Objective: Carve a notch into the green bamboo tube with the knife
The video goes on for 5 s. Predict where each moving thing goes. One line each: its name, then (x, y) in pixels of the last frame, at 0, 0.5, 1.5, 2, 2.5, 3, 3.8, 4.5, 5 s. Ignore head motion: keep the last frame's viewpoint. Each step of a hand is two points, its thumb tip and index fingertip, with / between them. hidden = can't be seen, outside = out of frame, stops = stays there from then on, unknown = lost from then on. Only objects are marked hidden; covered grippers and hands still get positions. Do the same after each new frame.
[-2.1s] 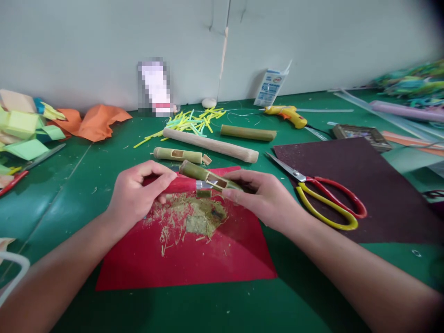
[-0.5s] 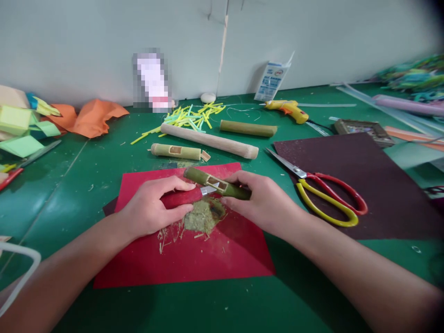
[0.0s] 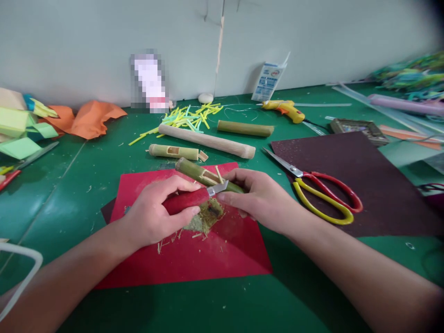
green bamboo tube with notch: (210, 177) (216, 175) (213, 183) (210, 181) (209, 184) (211, 177) (218, 169) stops
red-handled craft knife: (191, 198) (176, 188) (181, 194) (181, 193) (184, 197) (187, 194) (174, 184) (185, 194) (182, 192)
left hand: (195, 207)/(196, 190) (180, 195)/(184, 178) (189, 202)/(191, 190) (187, 199)/(191, 187) (190, 205)/(192, 193) (198, 199)/(197, 190) (182, 190)/(181, 175) (190, 198)/(193, 182) (189, 197)/(194, 181)
right hand: (218, 193)/(219, 190) (228, 187)/(222, 174) (225, 191)/(216, 181) (223, 188)/(215, 179) (221, 193)/(213, 183) (226, 188)/(217, 177) (225, 183)/(224, 171) (223, 182)/(218, 175) (224, 183)/(220, 171)

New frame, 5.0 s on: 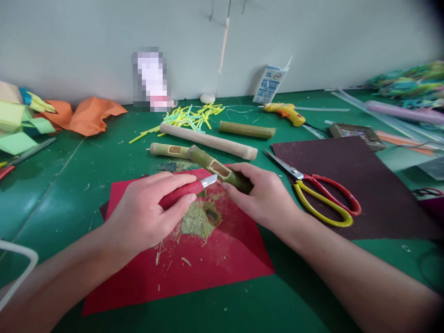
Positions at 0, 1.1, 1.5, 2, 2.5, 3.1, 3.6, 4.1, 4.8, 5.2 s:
green bamboo tube with notch: (219, 169) (215, 171) (216, 173) (216, 179) (221, 167) (217, 177) (215, 177) (215, 177) (218, 182) (217, 186)
red-handled craft knife: (185, 191) (189, 191) (188, 190) (189, 190) (185, 191) (188, 197) (188, 198) (190, 198) (191, 200) (192, 204)
left hand: (192, 197)/(197, 181) (195, 195)/(197, 175) (196, 193)/(198, 174) (196, 194)/(199, 173) (192, 196)/(199, 176) (191, 204)/(203, 185) (192, 206)/(206, 186) (193, 205)/(204, 183) (194, 208)/(206, 187) (192, 211)/(206, 191)
right hand: (227, 184)/(223, 172) (217, 182)/(215, 189) (217, 181)/(215, 192) (217, 179)/(227, 195) (227, 182)/(222, 172) (228, 189)/(215, 176) (228, 191)/(215, 178) (220, 195)/(214, 190) (228, 197)/(216, 190) (228, 203)/(215, 196)

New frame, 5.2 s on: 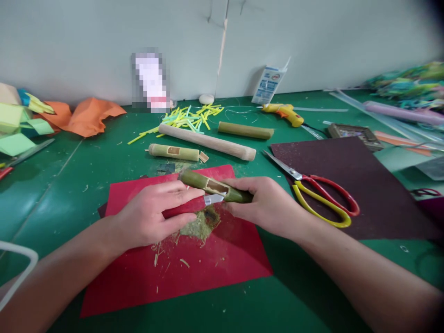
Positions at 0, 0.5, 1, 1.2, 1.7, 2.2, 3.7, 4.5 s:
green bamboo tube with notch: (216, 187) (214, 183) (217, 179) (218, 180) (215, 172) (215, 173) (217, 160) (228, 165)
red-handled craft knife: (190, 205) (190, 203) (191, 198) (191, 197) (189, 196) (188, 197) (189, 190) (197, 196)
left hand: (191, 213)/(204, 193) (193, 211)/(198, 191) (195, 206)/(196, 186) (195, 204)/(197, 184) (195, 203)/(199, 183) (191, 204)/(196, 186) (185, 194)/(196, 174) (194, 208)/(204, 177)
right hand: (226, 204)/(214, 197) (220, 203)/(211, 195) (216, 196)/(216, 198) (217, 194)/(217, 196) (218, 190)/(213, 183) (226, 190)/(216, 170) (220, 182)/(217, 168) (221, 181)/(218, 165)

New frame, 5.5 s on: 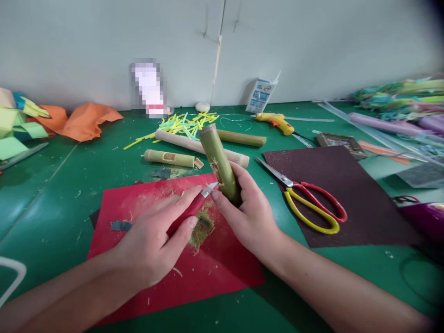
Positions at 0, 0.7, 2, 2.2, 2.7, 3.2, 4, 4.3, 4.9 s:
green bamboo tube with notch: (221, 166) (217, 169) (221, 172) (222, 170) (220, 177) (222, 180) (222, 176) (220, 185) (238, 191)
red-handled craft knife: (190, 209) (184, 210) (189, 216) (190, 215) (193, 217) (194, 214) (181, 204) (177, 206) (163, 211)
left hand: (191, 218)/(200, 186) (191, 214)/(201, 190) (196, 220)/(204, 189) (197, 220)/(205, 189) (198, 221)/(207, 190) (199, 219)/(205, 188) (184, 212)/(193, 194) (181, 212)/(196, 196) (170, 219)/(177, 192)
right hand: (214, 190)/(219, 163) (200, 205)/(212, 176) (200, 205)/(213, 193) (197, 212)/(213, 188) (201, 205)/(212, 202) (200, 199)/(213, 206) (207, 197)/(220, 163) (218, 213)/(207, 177) (218, 206)/(216, 172)

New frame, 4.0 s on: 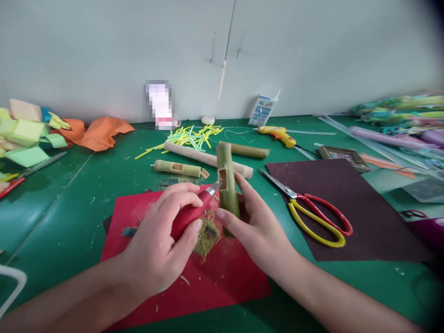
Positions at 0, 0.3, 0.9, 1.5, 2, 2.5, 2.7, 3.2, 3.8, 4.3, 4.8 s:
green bamboo tube with notch: (228, 187) (226, 196) (243, 202) (225, 206) (227, 206) (232, 208) (233, 212) (233, 215) (242, 206) (244, 214) (248, 231)
red-handled craft knife: (191, 213) (187, 214) (178, 218) (172, 200) (156, 200) (180, 220) (184, 221) (189, 223) (187, 268) hidden hidden
left hand: (193, 221)/(202, 204) (191, 220)/(205, 205) (184, 226)/(191, 202) (182, 189)/(179, 168) (162, 188)/(160, 169) (183, 222)/(189, 213) (188, 225)/(199, 214) (199, 237)/(206, 225) (229, 249)/(249, 284) unknown
right hand: (215, 207)/(225, 174) (225, 222)/(215, 188) (225, 216)/(223, 184) (223, 175)/(213, 163) (238, 145)/(219, 160) (232, 170)/(223, 162) (229, 170)/(219, 173) (220, 177)/(216, 179) (218, 188)/(219, 195) (215, 171)/(221, 204) (206, 159)/(238, 199)

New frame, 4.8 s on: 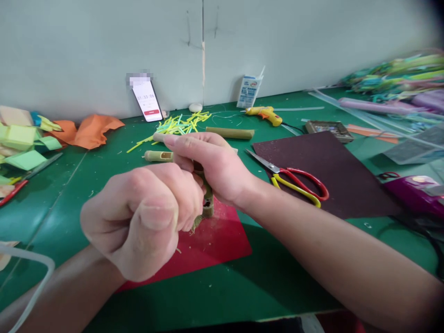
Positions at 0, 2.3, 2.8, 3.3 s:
green bamboo tube with notch: (206, 191) (207, 189) (205, 194) (210, 180)
right hand: (163, 134)/(200, 167) (177, 127)/(198, 159) (177, 129)/(200, 161) (202, 117)/(213, 142)

